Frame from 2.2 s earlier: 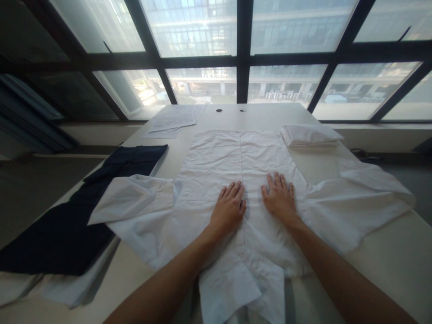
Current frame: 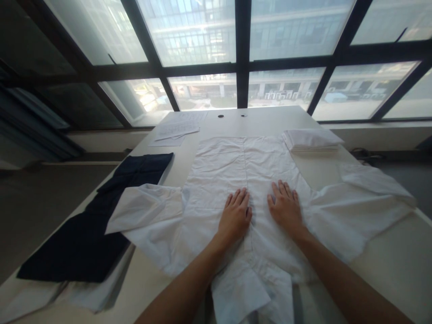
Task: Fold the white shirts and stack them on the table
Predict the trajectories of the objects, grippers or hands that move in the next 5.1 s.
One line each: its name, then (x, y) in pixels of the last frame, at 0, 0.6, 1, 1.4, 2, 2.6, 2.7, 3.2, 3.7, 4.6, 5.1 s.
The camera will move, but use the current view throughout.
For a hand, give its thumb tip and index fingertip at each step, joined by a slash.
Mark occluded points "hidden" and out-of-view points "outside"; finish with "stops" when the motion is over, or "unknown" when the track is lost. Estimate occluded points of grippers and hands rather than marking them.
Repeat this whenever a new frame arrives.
right hand: (271, 195)/(274, 183) (271, 195)/(274, 183) (272, 195)/(275, 183) (253, 212)/(249, 195) (286, 209)/(286, 194) (286, 209)/(285, 194) unknown

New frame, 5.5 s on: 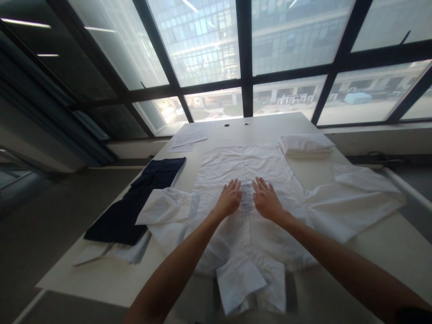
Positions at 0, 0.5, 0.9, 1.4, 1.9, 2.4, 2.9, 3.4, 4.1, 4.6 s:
left hand: (239, 193)/(239, 182) (225, 180)/(222, 173) (211, 177)/(207, 171) (213, 180)/(210, 171) (241, 168)/(240, 160) (217, 162)/(214, 156) (225, 156)/(224, 152) (219, 154)/(217, 149) (238, 220)/(241, 206) (227, 216)/(228, 202)
right hand: (255, 194)/(252, 182) (264, 175)/(265, 166) (270, 173)/(272, 165) (269, 174)/(271, 166) (243, 166)/(243, 159) (258, 157)/(260, 151) (255, 153)/(256, 148) (265, 149)/(267, 148) (249, 223)/(245, 207) (276, 214)/(274, 199)

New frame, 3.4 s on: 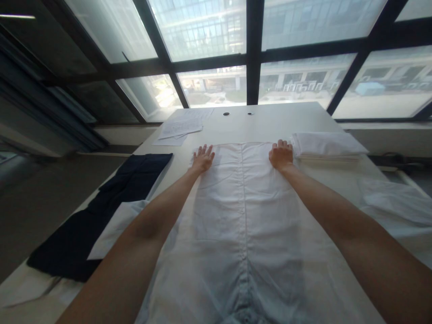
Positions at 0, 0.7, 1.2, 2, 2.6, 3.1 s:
white collared shirt: (244, 221) (244, 237) (248, 234) (244, 227) (243, 212) (253, 241)
left hand: (214, 153)/(212, 146) (234, 251)/(238, 230) (219, 243)/(223, 223) (250, 227)/(252, 210) (250, 227)/(251, 210) (256, 231)/(265, 226)
right hand: (273, 150)/(275, 148) (249, 259)/(244, 233) (286, 247)/(284, 224) (307, 240)/(303, 218) (402, 214)/(393, 208) (303, 237)/(302, 203)

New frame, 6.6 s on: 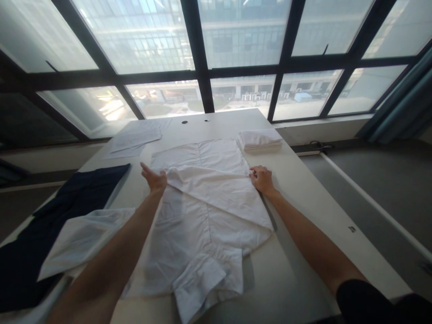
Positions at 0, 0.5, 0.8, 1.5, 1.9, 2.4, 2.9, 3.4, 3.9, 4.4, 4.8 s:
white collared shirt: (207, 207) (207, 209) (207, 210) (205, 211) (205, 209) (208, 209) (206, 210) (207, 212) (209, 212) (209, 225) (210, 225)
left hand: (166, 168)/(155, 160) (233, 192)/(237, 180) (201, 178)/(201, 168) (186, 171)/(185, 164) (207, 178)/(207, 169) unknown
right hand: (253, 174)/(250, 170) (236, 189)/(236, 177) (244, 190)/(247, 177) (247, 192)/(251, 179) (222, 194)/(224, 180) (240, 180)/(238, 170) (255, 239)/(243, 220) (221, 202)/(216, 188) (240, 177)/(241, 167) (247, 192)/(247, 180) (240, 194)/(238, 182)

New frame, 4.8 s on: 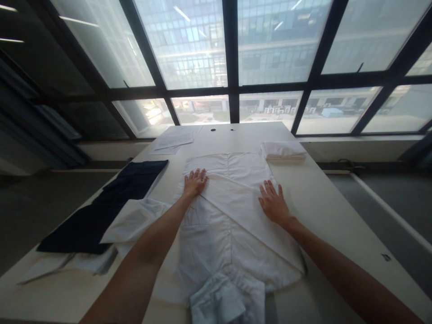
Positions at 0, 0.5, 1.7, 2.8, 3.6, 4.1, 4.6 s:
white collared shirt: (229, 222) (227, 222) (226, 219) (223, 221) (212, 234) (217, 229) hidden
left hand: (206, 177)/(204, 170) (201, 177)/(200, 170) (193, 178)/(191, 171) (162, 223)/(164, 210) (194, 204)/(202, 197) (140, 251)/(133, 228) (160, 255)/(170, 238)
right hand: (260, 198)/(259, 186) (241, 201)/(241, 189) (247, 170)/(250, 163) unknown

